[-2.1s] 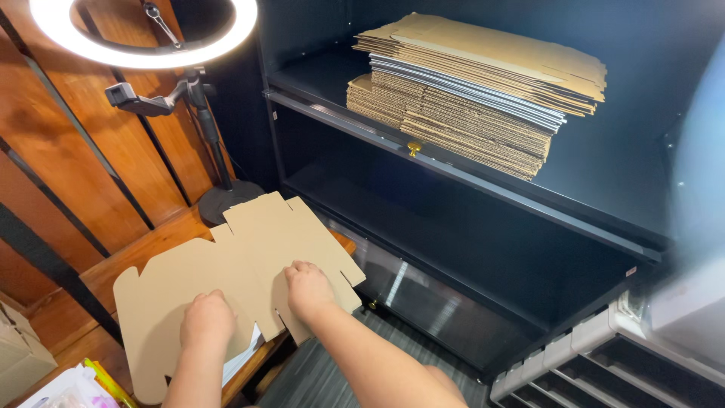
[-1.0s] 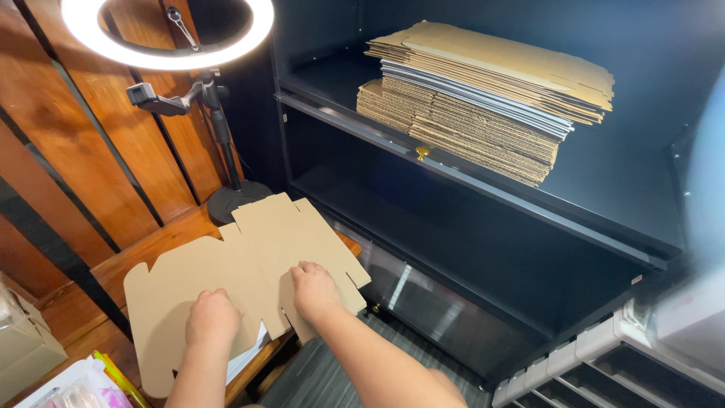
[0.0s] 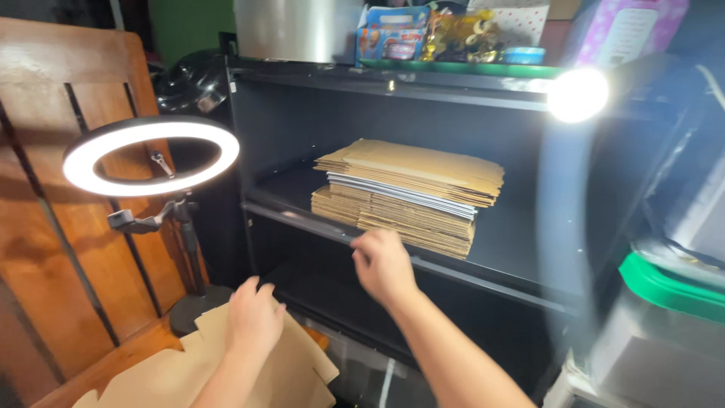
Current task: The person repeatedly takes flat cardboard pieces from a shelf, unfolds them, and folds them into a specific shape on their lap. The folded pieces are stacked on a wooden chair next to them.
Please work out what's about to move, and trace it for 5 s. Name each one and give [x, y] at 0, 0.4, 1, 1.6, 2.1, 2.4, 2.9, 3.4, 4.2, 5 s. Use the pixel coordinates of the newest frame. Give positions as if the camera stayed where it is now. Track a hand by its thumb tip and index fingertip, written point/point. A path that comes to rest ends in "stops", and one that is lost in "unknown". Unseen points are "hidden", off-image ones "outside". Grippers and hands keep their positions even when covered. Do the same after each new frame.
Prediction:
brown die-cut cardboard box blank: [413, 163] [413, 163] [413, 163] [417, 157] [422, 156] [419, 165] [413, 168] [391, 180] [272, 291] [231, 350]
left hand: [281, 306]/[270, 286] [386, 162]/[387, 164] [409, 172]/[409, 175] [408, 173]/[409, 168] [391, 163]/[402, 160] [364, 177]/[347, 156] [396, 179]/[382, 172] [354, 198]/[341, 186] [238, 333]/[229, 312] outside/[119, 393]
right hand: [359, 253]/[353, 247] [454, 180]/[458, 166] [442, 181]/[440, 179] [446, 173]/[451, 176] [448, 177]/[451, 165] [444, 186]/[439, 184] [445, 208]/[436, 180] [459, 205]/[433, 192] [317, 323]/[309, 304] [318, 302]/[314, 300]

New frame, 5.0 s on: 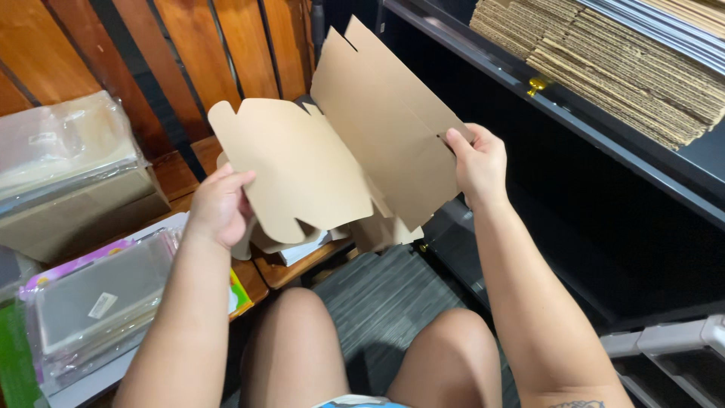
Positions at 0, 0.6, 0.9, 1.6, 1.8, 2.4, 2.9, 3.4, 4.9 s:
brown die-cut cardboard box blank: [346, 153] [331, 181] [326, 182] [323, 181] [324, 182] [324, 181] [323, 182] [324, 167] [324, 167]
left hand: [254, 172]/[251, 154] [235, 182]/[232, 174] [236, 194]/[237, 181] [236, 200]/[225, 189] [239, 201]/[226, 188] [247, 201]/[219, 189] [246, 192]/[212, 181] [315, 198]/[308, 188] [315, 199]/[308, 189]
right hand: [449, 134]/[444, 131] [428, 189]/[431, 181] [421, 201]/[431, 192] [413, 203]/[424, 195] [412, 204]/[422, 197] [411, 203]/[422, 195] [411, 199]/[425, 184] [356, 201]/[358, 187] [353, 199]/[355, 193]

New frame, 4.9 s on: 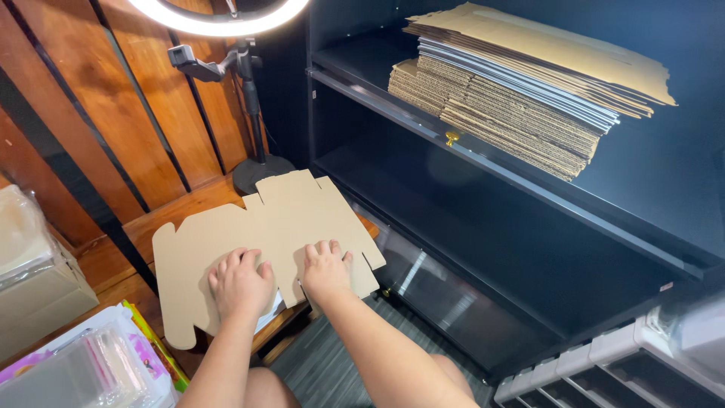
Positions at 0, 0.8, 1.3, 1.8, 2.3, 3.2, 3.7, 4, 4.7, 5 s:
brown die-cut cardboard box blank: [544, 48] [544, 48] [544, 48] [544, 48] [544, 48] [544, 48] [544, 48] [543, 30] [547, 33] [551, 35]
left hand: [267, 265]/[259, 255] [267, 265]/[258, 255] [266, 265]/[258, 254] [266, 264]/[257, 254] [265, 263]/[259, 251] [344, 198]/[344, 195] [457, 37]/[466, 35] [481, 44]/[490, 46] [480, 39]/[488, 40] [452, 43]/[438, 59]
right hand: [306, 259]/[309, 251] [306, 259]/[309, 254] [305, 258]/[309, 253] [305, 258]/[309, 251] [305, 258]/[307, 250] [402, 193]/[400, 192] [585, 66]/[598, 48] [561, 69]/[564, 61] [572, 69]/[571, 60] [574, 77]/[577, 66]

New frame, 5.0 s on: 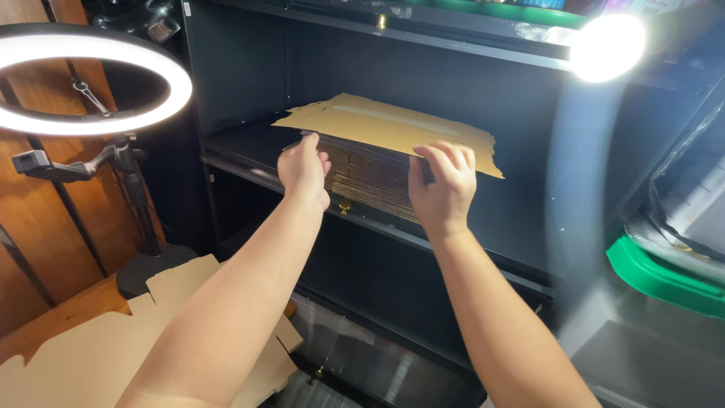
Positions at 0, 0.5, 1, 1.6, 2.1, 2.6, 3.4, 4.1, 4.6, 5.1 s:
brown die-cut cardboard box blank: [391, 128] [393, 132] [345, 148] [237, 241] [193, 321] [176, 328] [195, 376] [164, 337] [133, 344] [169, 329]
left hand: [318, 136]/[312, 148] [334, 126]/[335, 140] [276, 140]/[275, 149] [152, 260]/[154, 256] [166, 351]/[153, 341] [185, 371]/[171, 366] outside/[118, 381] [124, 392]/[123, 400] [93, 399]/[97, 395] outside/[2, 389]
right hand: [416, 157]/[415, 149] [439, 153]/[438, 167] [395, 176]/[396, 183] [291, 289]/[290, 290] [238, 367]/[234, 370] [231, 358]/[232, 358] [260, 304]/[256, 306] [152, 407]/[177, 370] [193, 342]/[190, 334] [280, 268]/[277, 254]

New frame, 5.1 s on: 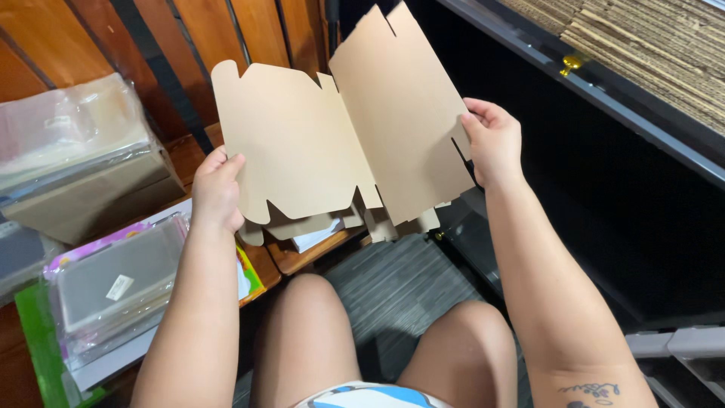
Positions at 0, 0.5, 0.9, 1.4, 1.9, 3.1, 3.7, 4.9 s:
brown die-cut cardboard box blank: [353, 142] [342, 169] [337, 171] [337, 171] [338, 171] [337, 159] stops
left hand: [240, 155]/[245, 146] [246, 187]/[238, 171] [242, 196]/[226, 175] [247, 201]/[226, 184] [251, 196]/[232, 187] [333, 186]/[327, 175] [333, 189]/[327, 181] [332, 189]/[336, 172]
right hand: [465, 116]/[465, 99] [443, 163]/[446, 154] [431, 175]/[439, 166] [430, 175]/[438, 168] [426, 178]/[437, 171] [384, 179]/[383, 169] [381, 183]/[377, 182] [386, 194]/[377, 185]

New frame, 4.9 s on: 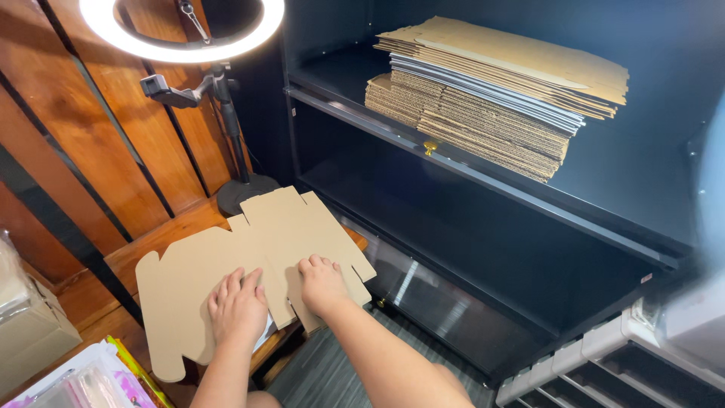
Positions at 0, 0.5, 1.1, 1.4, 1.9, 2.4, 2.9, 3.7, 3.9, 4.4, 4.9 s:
left hand: [258, 290]/[259, 272] [258, 287]/[258, 271] [257, 288]/[258, 271] [257, 288]/[258, 271] [257, 287]/[258, 270] [257, 288]/[258, 272] [264, 289]/[258, 274] [448, 95]/[446, 88] [480, 52]/[481, 54] [493, 59]/[492, 72] [491, 62]/[487, 73]
right hand: [313, 281]/[303, 274] [316, 284]/[302, 275] [313, 283]/[301, 273] [314, 282]/[301, 273] [314, 283]/[301, 273] [315, 286]/[300, 272] [311, 291]/[307, 274] [552, 74]/[556, 60] [557, 70]/[559, 60] [553, 71]/[546, 71] [548, 72]/[548, 75]

